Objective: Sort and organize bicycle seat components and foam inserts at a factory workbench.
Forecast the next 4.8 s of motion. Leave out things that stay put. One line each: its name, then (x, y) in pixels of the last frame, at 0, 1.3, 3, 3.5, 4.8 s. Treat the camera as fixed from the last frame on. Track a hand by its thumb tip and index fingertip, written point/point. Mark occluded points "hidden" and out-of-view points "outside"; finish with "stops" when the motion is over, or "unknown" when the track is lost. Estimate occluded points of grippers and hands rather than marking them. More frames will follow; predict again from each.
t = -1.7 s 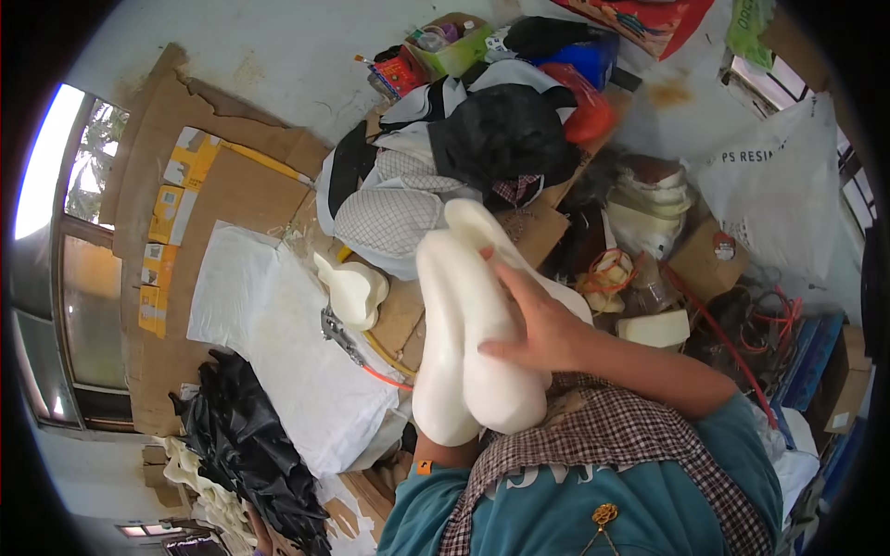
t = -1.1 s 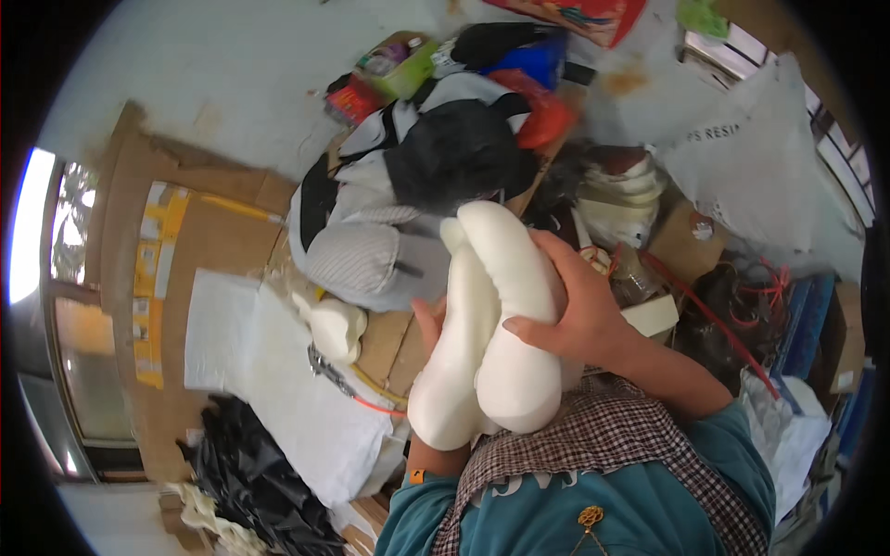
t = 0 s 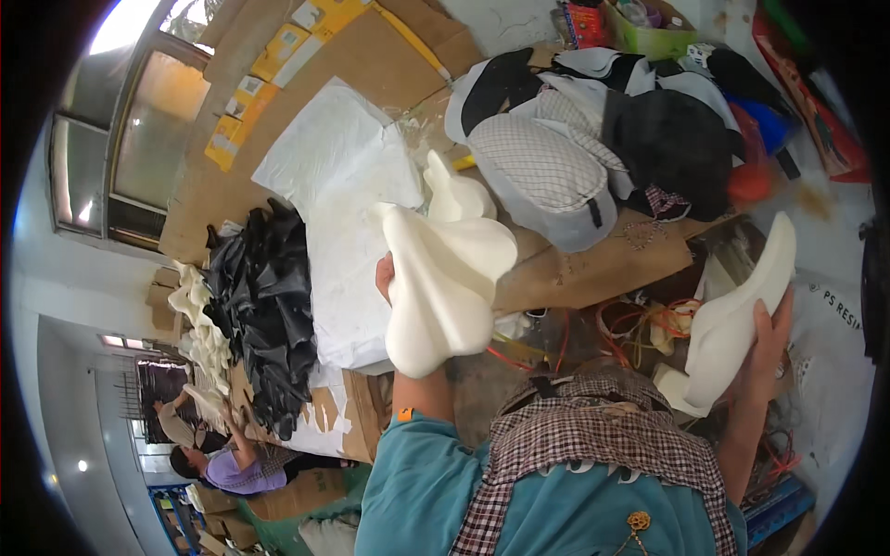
white foam saddle insert: (737, 320) (804, 333) (823, 375) (834, 365) (809, 364)
white PS resin sack: (834, 334) (834, 334) (844, 326) (853, 338) (841, 389)
left hand: (393, 255)/(414, 246) (807, 318)/(809, 284) (813, 377)/(833, 365) (826, 371)/(839, 358) (826, 366)/(835, 346)
right hand: (761, 304)/(777, 276) (798, 355)/(835, 330) (788, 293)/(806, 264) (803, 299)/(814, 276) unknown

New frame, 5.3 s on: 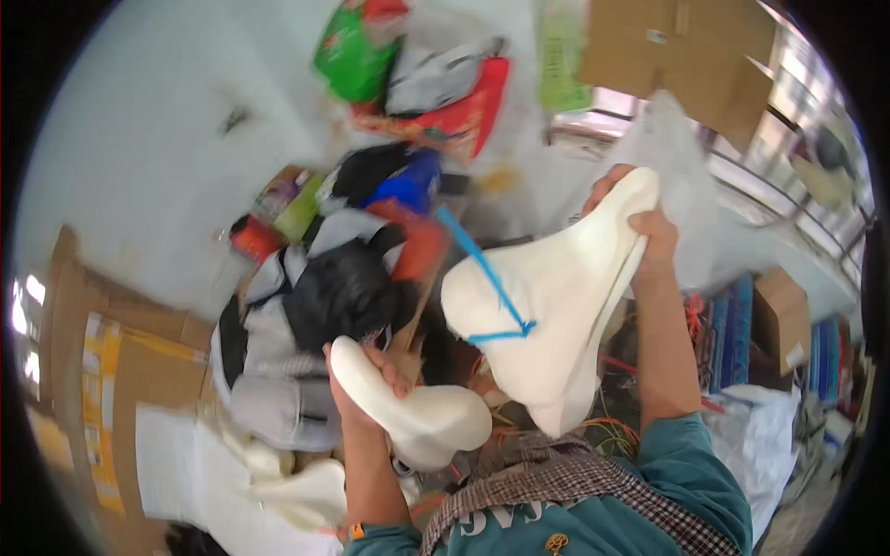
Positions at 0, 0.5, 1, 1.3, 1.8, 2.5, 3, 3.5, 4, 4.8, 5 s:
white foam saddle insert: (414, 410) (346, 543) outside outside outside (355, 547) (376, 518) (390, 485) (405, 506) outside outside
wide white foam saddle insert: (542, 306) (361, 489) (357, 536) (365, 545) (351, 537) (301, 476) (328, 420) (356, 407) (423, 465) outside outside
wide white foam saddle insert: (584, 368) (424, 485) (399, 524) (407, 526) (383, 516) (324, 432) (372, 387) (401, 360) (440, 394) (347, 492) (321, 443)
blue plastic strap: (498, 289) (349, 495) hidden hidden hidden (355, 529) (358, 495) (769, 160) (576, 242) hidden hidden
left hand: (320, 353)/(377, 362) (271, 509)/(306, 501) (352, 525)/(327, 490) (343, 525)/(325, 489) (314, 534)/(310, 502) (277, 500)/(291, 480) (313, 446)/(339, 427) (323, 414)/(339, 389) (343, 448)/(347, 426) outside outside
right hand: (641, 221)/(611, 174) (330, 399)/(312, 384) (269, 490)/(267, 489) (307, 484)/(302, 483) (378, 394)/(359, 366) (368, 504)/(352, 495) (367, 495)/(365, 489) (774, 168)/(751, 172) (479, 373)/(442, 333) (382, 472)/(364, 463) (372, 483)/(368, 449)

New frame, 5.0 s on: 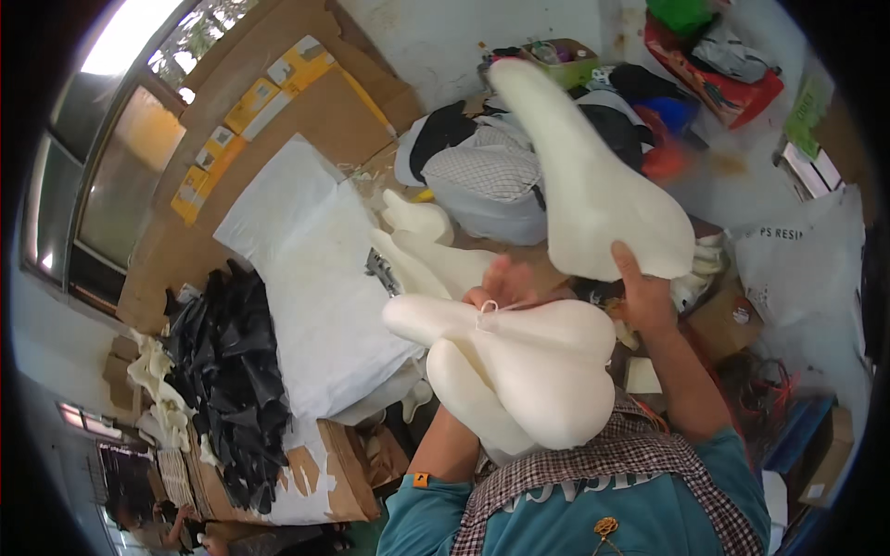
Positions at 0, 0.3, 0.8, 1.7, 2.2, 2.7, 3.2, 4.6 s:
white foam saddle insert: (473, 400) (495, 393) (542, 363) (601, 316) (643, 282) (631, 279) (558, 238) (381, 337)
wide white foam saddle insert: (526, 361) (544, 360) (585, 305) (585, 225) (522, 262) (516, 276) (456, 328) (376, 459)
wide white foam saddle insert: (598, 188) (559, 271) (587, 238) (639, 272) (556, 247) (547, 258) (426, 384) (387, 511)
left hand: (480, 308)/(486, 302) (507, 283)/(515, 278) (564, 256)/(574, 267) (594, 245)/(599, 251) (509, 258)/(513, 246) (503, 268)/(505, 253) (452, 292)/(441, 265) (377, 453)/(339, 440)
right hand: (616, 250)/(629, 221) (603, 313)/(593, 282) (630, 298)/(630, 270) (611, 310)/(602, 294) (669, 284)/(653, 261) (658, 282)/(641, 259) (587, 230)/(561, 208) (375, 282)/(367, 287)

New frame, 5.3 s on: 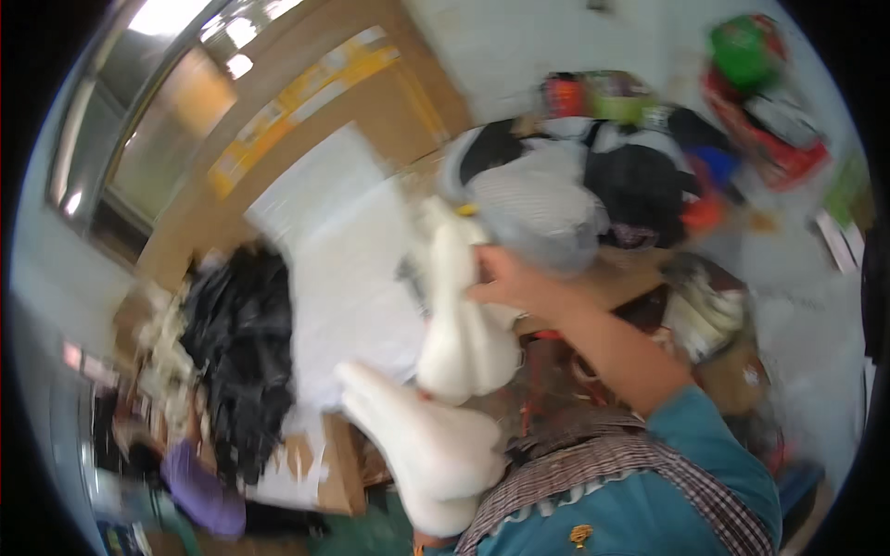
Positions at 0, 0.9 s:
wide white foam saddle insert: (428, 434) (623, 294)
wide white foam saddle insert: (428, 498) (600, 335)
left hand: (417, 443)/(400, 427) (619, 385)/(624, 367)
right hand: (463, 296)/(450, 271) (830, 350)/(836, 348)

